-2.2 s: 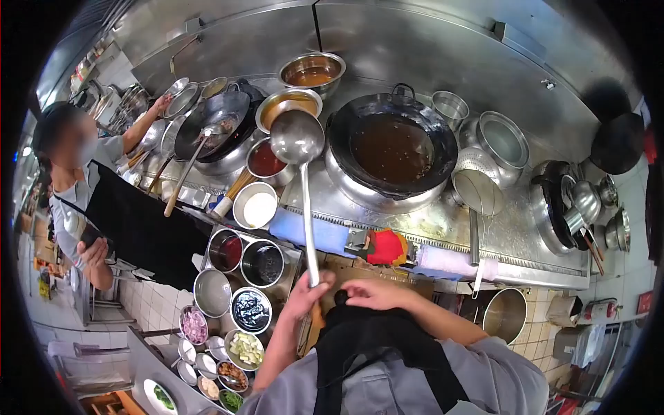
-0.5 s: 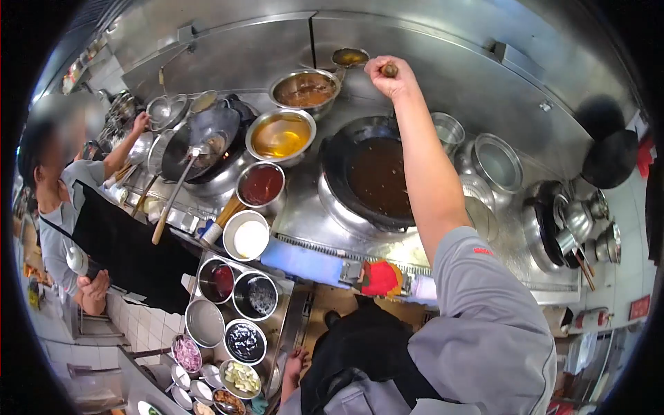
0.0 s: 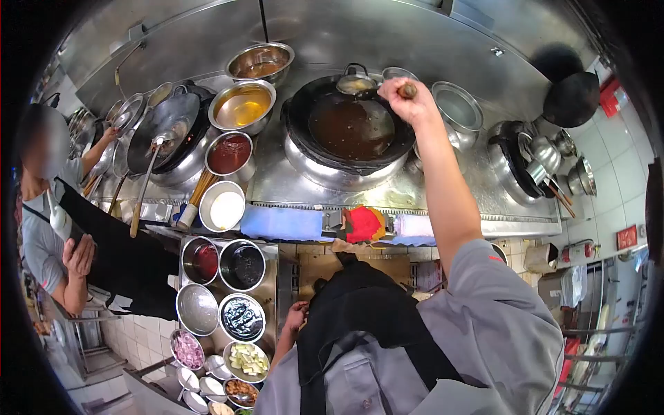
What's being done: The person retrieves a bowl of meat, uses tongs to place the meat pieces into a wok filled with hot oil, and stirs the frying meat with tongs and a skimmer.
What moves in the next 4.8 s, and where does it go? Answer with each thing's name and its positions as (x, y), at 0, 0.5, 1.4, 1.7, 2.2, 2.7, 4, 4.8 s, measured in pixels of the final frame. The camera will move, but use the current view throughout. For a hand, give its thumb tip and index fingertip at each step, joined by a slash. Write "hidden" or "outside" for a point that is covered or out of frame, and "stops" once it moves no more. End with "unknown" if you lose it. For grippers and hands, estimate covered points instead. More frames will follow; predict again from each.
long steel ladle with wooden handle: (371, 87) (410, 103) (266, 62) (276, 53) (344, 54) (411, 112) (279, 224) hidden
left hand: (307, 305)/(308, 301) (311, 313)/(311, 309) (320, 320)/(320, 316) (317, 321)/(316, 317) (309, 313)/(312, 307) (309, 313)/(309, 309) (291, 288)/(290, 264) (408, 313)/(411, 302)
right hand: (399, 79)/(400, 81) (450, 143)/(444, 142) (269, 60)/(270, 58) (290, 33)/(292, 32) (374, 53)/(373, 54) (444, 141)/(443, 144) (354, 286)/(352, 268) outside

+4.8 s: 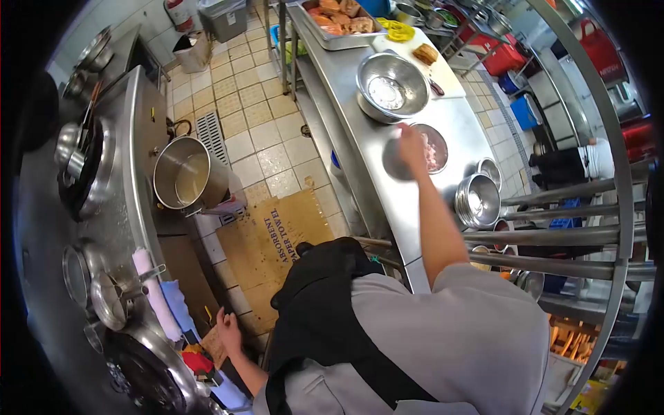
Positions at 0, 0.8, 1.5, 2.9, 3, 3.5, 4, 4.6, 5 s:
small steel bowl for raw meat: (424, 149) (256, 259) (185, 372) stops
long steel tongs: hidden hidden hidden (169, 227) (169, 229) (178, 352) outside outside (145, 378)
left hand: (233, 315)/(223, 309) (250, 336)/(245, 332) (251, 361)/(248, 357) (280, 343)/(282, 342) (276, 340)/(276, 340) (199, 352)/(201, 331) outside/(217, 413) outside (203, 381)/(207, 378)
right hand: (399, 131)/(397, 132) (274, 240)/(277, 237) (209, 339)/(216, 336) (169, 209)/(169, 208) (163, 211)/(161, 209) (171, 337)/(164, 330) (189, 386)/(184, 383) (186, 401)/(175, 403) (116, 352)/(114, 364)

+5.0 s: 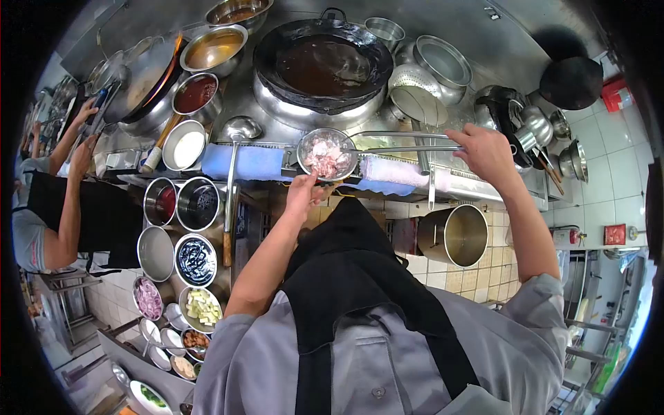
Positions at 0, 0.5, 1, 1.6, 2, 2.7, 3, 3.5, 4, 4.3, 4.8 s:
small steel bowl for raw meat: (327, 155) (319, 153) (298, 149) (265, 159) (278, 144) (270, 143) (259, 148) (277, 134) (277, 138) (266, 142) (274, 131)
long steel tongs: (399, 142) (376, 136) (392, 61) (332, 79) (341, 116) (372, 67) (332, 69) (338, 92) (383, 70) (375, 33) (328, 101)
left hand: (314, 174)/(314, 180) (304, 167)/(306, 167) (281, 169)/(283, 172) (255, 178)/(255, 181) (264, 164)/(264, 167) (255, 165)/(255, 168) (249, 169)/(248, 174) (268, 161)/(265, 167) (262, 162)/(261, 166) (253, 167)/(252, 174) (268, 161)/(266, 168)
right hand: (459, 156)/(451, 132) (436, 135)/(430, 119) (452, 77)/(447, 60) (406, 74)/(394, 50) (417, 113)/(405, 94) (415, 78)/(415, 64) (407, 69)/(396, 46) (426, 81)/(409, 56) (427, 78)/(424, 65) (434, 45)/(432, 30) (406, 95)/(394, 74)

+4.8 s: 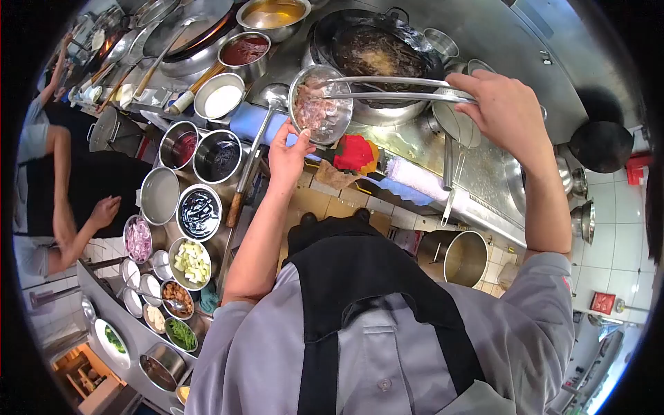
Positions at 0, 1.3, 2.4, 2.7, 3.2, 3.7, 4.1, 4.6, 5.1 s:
small steel bowl for raw meat: (321, 104) (299, 107) (282, 117) (291, 106) (297, 99) (291, 109) (282, 102) (297, 102) (313, 109)
long steel tongs: (392, 88) (394, 93) (410, 18) (381, 79) (412, 69) (410, 52) (391, 58) (406, 80) (418, 42)
left hand: (308, 130)/(303, 137) (290, 129)/(288, 135) (270, 141)/(268, 148) (280, 136)/(276, 142) (286, 124)/(283, 130) (274, 131)/(271, 138) (271, 132)/(267, 139) (286, 130)/(283, 137) (291, 135)/(285, 139)
right hand: (466, 106)/(461, 83) (464, 106)/(455, 77) (457, 36)/(459, 23) (457, 85)/(445, 57) (500, 94)/(492, 68) (450, 70)/(454, 58) (476, 75)/(471, 50) (504, 110)/(496, 81) (453, 57)/(458, 49)

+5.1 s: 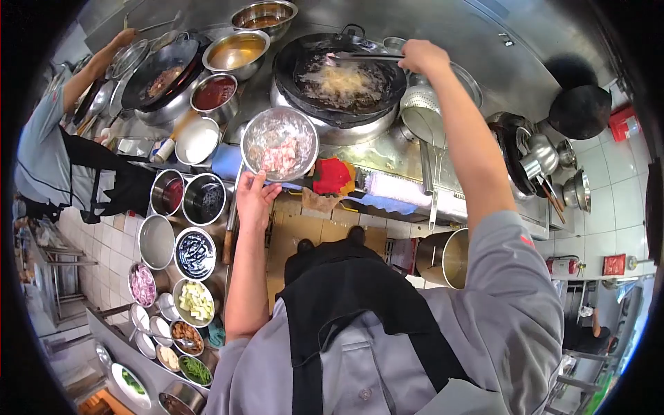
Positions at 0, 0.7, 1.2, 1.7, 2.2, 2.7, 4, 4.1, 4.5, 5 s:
small steel bowl for raw meat: (279, 143) (251, 140) (268, 128) (278, 100) (276, 106) (275, 119) (285, 124) (280, 123) (281, 124) (266, 134)
long steel tongs: (369, 57) (329, 81) (357, 98) (380, 82) (370, 84) (401, 50) (346, 112) (354, 114) (394, 65) (406, 68)
left hand: (263, 172)/(258, 176) (240, 171)/(238, 176) (244, 156)/(242, 160) (262, 130)/(258, 134) (261, 132)/(258, 139) (259, 144)/(254, 150) (268, 153)/(264, 159) (266, 152)/(264, 157) (264, 151)/(261, 157) (251, 157)/(249, 164)
right hand: (405, 63)/(410, 54) (418, 73)/(397, 46) (457, 95)/(439, 72) (456, 92)/(448, 72) (448, 102)/(438, 93) (457, 73)/(454, 68) (419, 105)/(408, 82) (434, 109)/(424, 88) (479, 86)/(473, 66) (449, 88)/(451, 76)

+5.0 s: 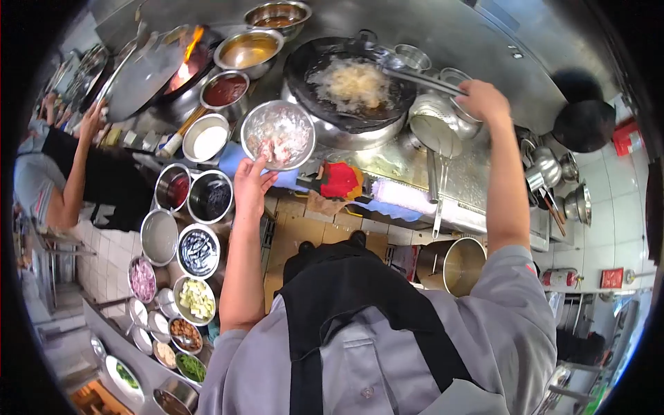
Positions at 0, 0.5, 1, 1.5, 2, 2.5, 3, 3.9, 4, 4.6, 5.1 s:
small steel bowl for raw meat: (278, 135) (294, 146) (295, 139) (283, 148) (252, 151) (283, 135) (275, 142) (249, 197) (245, 222) (318, 406) outside
long steel tongs: (420, 78) (357, 125) (389, 87) (365, 69) (338, 81) (358, 112) (387, 43) (400, 45) (356, 89) (272, 276) (300, 316)
left hand: (262, 158)/(260, 164) (270, 161)/(265, 167) (269, 158)/(267, 163) (255, 165)/(254, 171) (244, 172)/(243, 179) (268, 156)/(264, 162) (256, 167)/(254, 173) (241, 222)/(239, 225) (243, 246)/(242, 242) (335, 395)/(333, 392) outside
right hand: (461, 99)/(464, 88) (440, 123)/(423, 98) (495, 109)/(483, 81) (399, 72)/(406, 65) (416, 79)/(411, 58) (432, 112)/(424, 91) (449, 59)/(448, 41) (438, 97)/(422, 115) (402, 141)/(391, 164) (335, 252)/(345, 259) (355, 283)/(365, 283)

